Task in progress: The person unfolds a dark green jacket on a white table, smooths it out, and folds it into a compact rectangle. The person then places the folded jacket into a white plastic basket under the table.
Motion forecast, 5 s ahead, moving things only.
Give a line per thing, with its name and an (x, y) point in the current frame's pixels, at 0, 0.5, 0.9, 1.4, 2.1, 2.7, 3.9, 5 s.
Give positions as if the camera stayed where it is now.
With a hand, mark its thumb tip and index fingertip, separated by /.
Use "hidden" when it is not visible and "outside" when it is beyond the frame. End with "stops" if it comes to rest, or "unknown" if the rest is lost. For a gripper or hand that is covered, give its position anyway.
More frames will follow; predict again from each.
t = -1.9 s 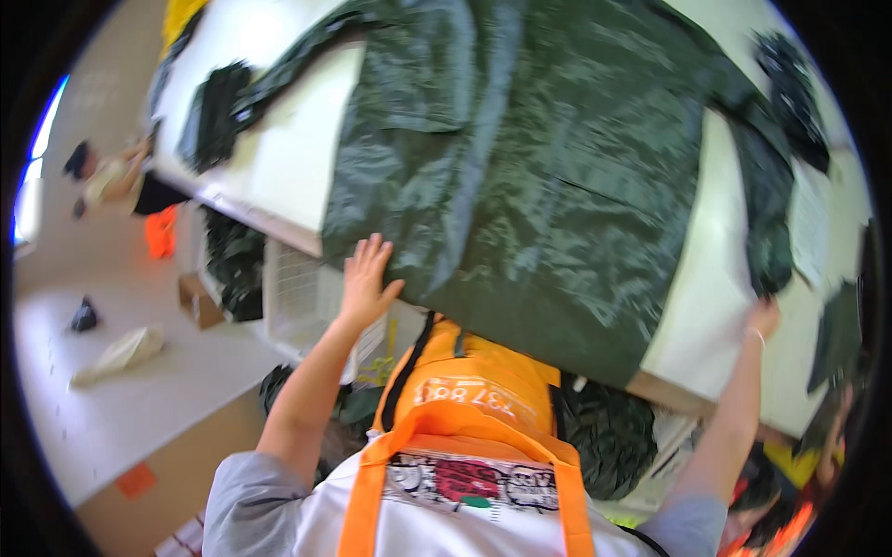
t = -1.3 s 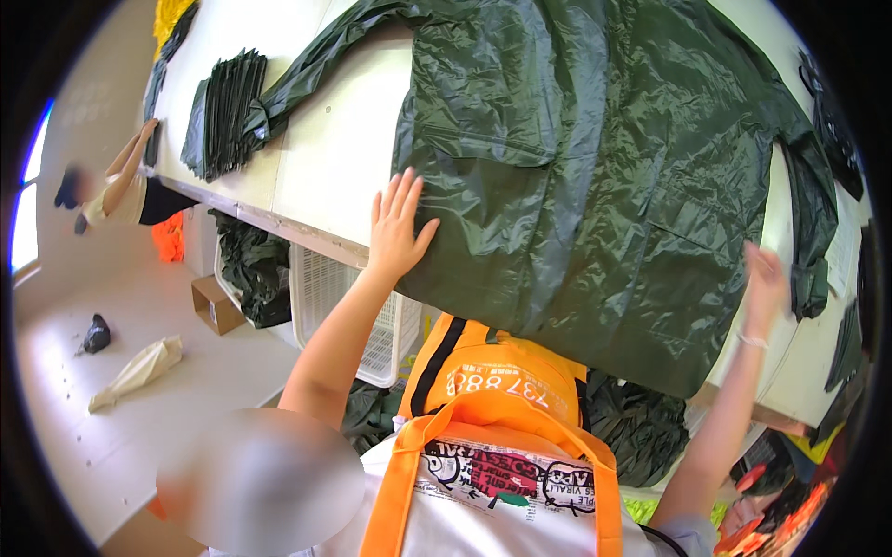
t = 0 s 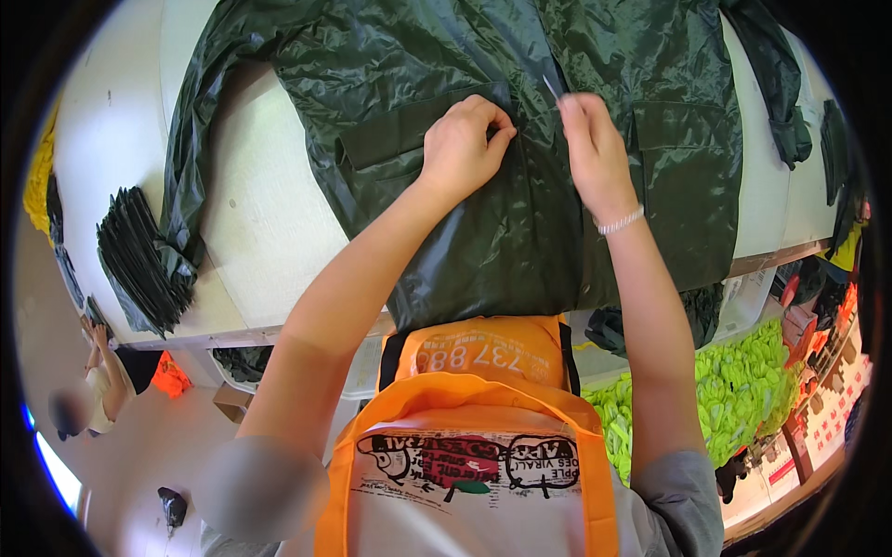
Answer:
dark green rain jacket: (523, 77) (527, 83) (526, 82) (530, 74) (532, 81) (532, 78) (525, 69) (499, 55)
small metal thread snips: (556, 92) (530, 148) (560, 149) (545, 142) (540, 158) (565, 145) (546, 121) (498, 142)
left hand: (509, 132)/(502, 129) (507, 134)/(501, 130) (505, 129)/(500, 126) (507, 150)/(504, 143) (505, 131)/(500, 128) (423, 292)/(412, 294) (519, 104)/(503, 94) (184, 248)/(173, 273)
right hand: (555, 105)/(563, 115) (531, 159)/(542, 150) (539, 152)/(548, 139) (530, 152)/(527, 153) (537, 165)/(548, 153) (555, 154)/(568, 142) (544, 133)/(548, 113) (511, 147)/(488, 129)

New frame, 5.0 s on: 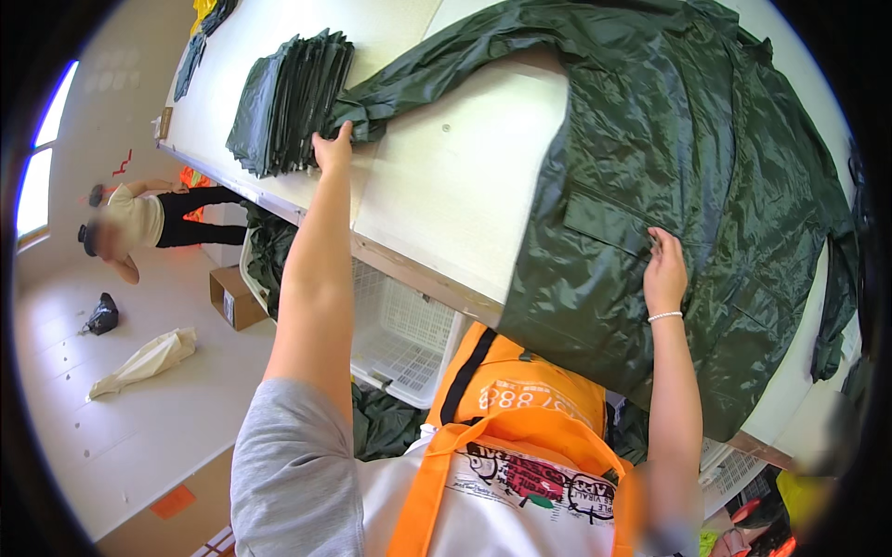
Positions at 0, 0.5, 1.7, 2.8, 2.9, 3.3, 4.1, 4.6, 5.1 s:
dark green rain jacket: (683, 188) (603, 168) (677, 268) (683, 277) (681, 278) (681, 282) (674, 275) (671, 273) (680, 270)
small metal thread snips: (655, 244) (534, 196) (604, 279) (603, 267) (621, 261) (611, 264) (565, 272) (559, 259) (609, 219)
left hand: (355, 122)/(320, 131) (460, 263)/(469, 251) (540, 290)/(530, 280) (544, 287)/(559, 242) (543, 279)/(554, 241) (557, 273)/(559, 258) (540, 232)/(545, 234) stops
right hand: (660, 253)/(656, 231) (498, 199)/(515, 161) (576, 275)/(578, 243) (566, 264)/(572, 256) (574, 257)/(578, 252) (570, 252)/(573, 251) (557, 283)/(577, 269) (552, 270)/(571, 261) (580, 226)/(580, 215)

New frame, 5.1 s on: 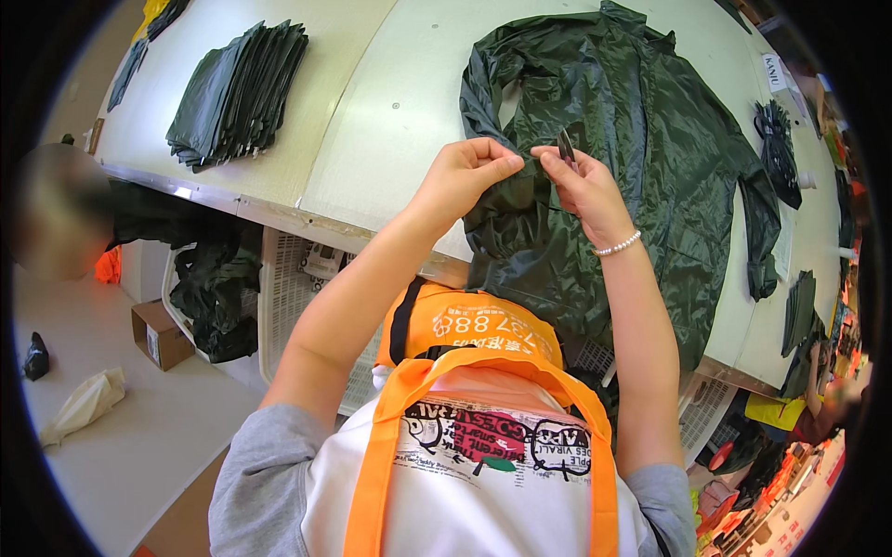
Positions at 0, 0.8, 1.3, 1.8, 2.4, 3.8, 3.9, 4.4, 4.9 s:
dark green rain jacket: (634, 170) (631, 169) (631, 170) (640, 172) (632, 165) (634, 170) (635, 171) (622, 179) (609, 187)
small metal thread snips: (567, 150) (566, 156) (539, 165) (548, 160) hidden (570, 225) (559, 225) (522, 228) (548, 264)
left hand: (517, 160)/(514, 167) (511, 144)/(512, 147) (509, 149)/(508, 150) (419, 240)/(419, 231) (556, 206)/(535, 135) (471, 223)/(465, 220) (471, 225)/(466, 222) unknown
right hand: (547, 155)/(540, 154) (555, 161)/(561, 154) (534, 170)/(548, 166) (519, 166)/(542, 161) (598, 82)/(589, 87) (560, 240)/(582, 231) (555, 240)/(575, 229) (514, 240)/(535, 225) (530, 271)/(550, 261)

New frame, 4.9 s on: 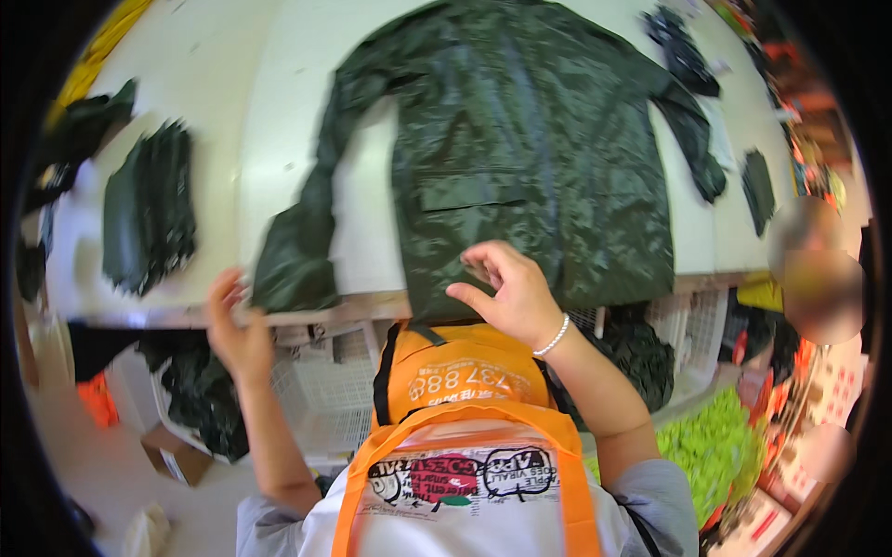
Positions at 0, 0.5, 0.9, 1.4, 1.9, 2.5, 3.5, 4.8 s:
dark green rain jacket: (523, 153) (523, 153) (522, 158) (527, 164) (537, 164) (547, 164) (546, 157) (561, 155)
small metal thread snips: (477, 267) (637, 204) (624, 196) (605, 186) (583, 176) (636, 201) (598, 187) (684, 159)
left hand: (256, 310)/(244, 281) (583, 258)/(586, 217) (585, 263)/(580, 229) (571, 179)/(568, 175) (573, 179)/(570, 177) (568, 259)/(559, 252) (581, 164)/(567, 163) (572, 169)/(564, 170)
right hand: (462, 282)/(478, 263) (641, 212)/(640, 196) (627, 154)/(630, 153) (635, 173)/(636, 169) (589, 183)/(595, 176) (638, 196)/(633, 184) (600, 194)/(601, 182) (677, 157)/(680, 154)

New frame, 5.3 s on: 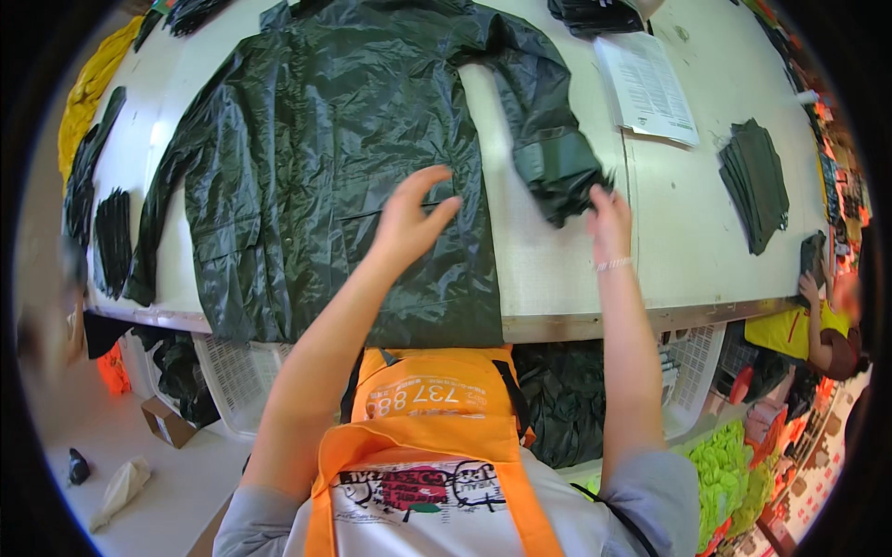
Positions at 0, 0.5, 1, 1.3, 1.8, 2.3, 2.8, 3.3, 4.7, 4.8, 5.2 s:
dark green rain jacket: (341, 167) (352, 202) (336, 202) (344, 192) (345, 193) (341, 200) (350, 194) (346, 195) (351, 190) stops
small metal thread snips: (568, 179) (596, 243) (550, 215) (563, 208) (567, 221) (562, 217) (565, 221) (565, 215) (623, 200) (576, 193) (581, 213)
left hand: (455, 203)/(443, 178) (499, 247)/(485, 221) (495, 234)/(488, 221) (504, 224)/(502, 215) (498, 210)/(504, 208) (509, 224)/(511, 211) (515, 221)/(517, 208) (518, 225)/(521, 210) (512, 202)/(515, 208) (512, 206)/(513, 210) (513, 217)/(510, 218)
right hand: (596, 187)/(596, 197) (566, 243)/(577, 230) (528, 218)/(535, 214) (543, 203)/(545, 196) (549, 234)/(561, 214) (548, 229)/(563, 209) (552, 235)/(567, 215) (552, 228)/(569, 207) (589, 192)/(598, 185) (574, 216)/(583, 191) (547, 226)/(552, 207)

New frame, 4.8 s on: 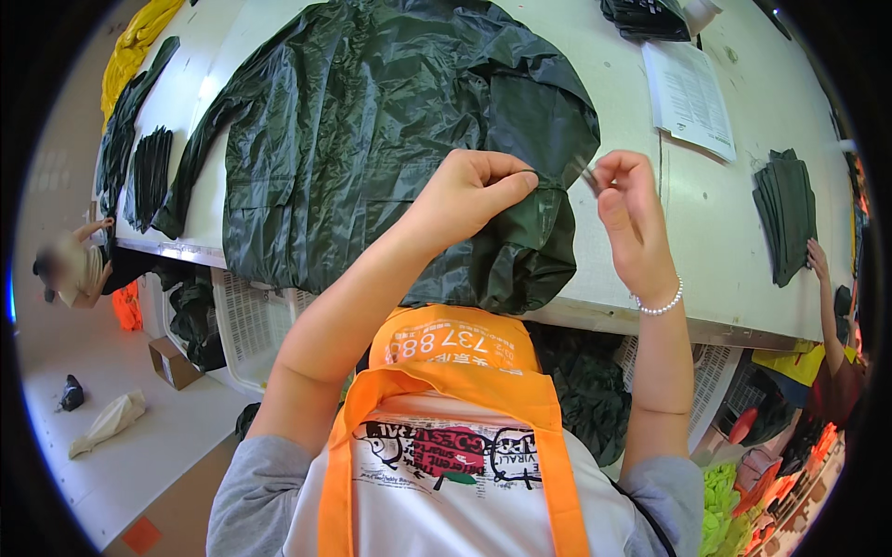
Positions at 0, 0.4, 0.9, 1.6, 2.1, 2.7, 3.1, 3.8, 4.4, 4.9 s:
small metal thread snips: (591, 175) (595, 196) (598, 176) (567, 210) (570, 207) (576, 197) (594, 173) (574, 208) (570, 214) (565, 211)
left hand: (530, 180)/(532, 186) (530, 191)/(529, 195) (520, 177)/(524, 187) (527, 194)/(525, 200) (528, 198)/(524, 206) (528, 191)/(528, 194) (527, 176)/(531, 182) (532, 194)/(529, 194) (533, 202)/(524, 204) (531, 198)/(519, 204)
right hand: (586, 195)/(599, 175) (561, 204)/(568, 187) (587, 191)/(592, 181) (565, 226)/(572, 202) (569, 222)/(572, 200) (553, 193)/(556, 190) (581, 186)/(576, 183) (571, 223)/(580, 204) (574, 229)/(578, 208) (561, 223)/(566, 210)

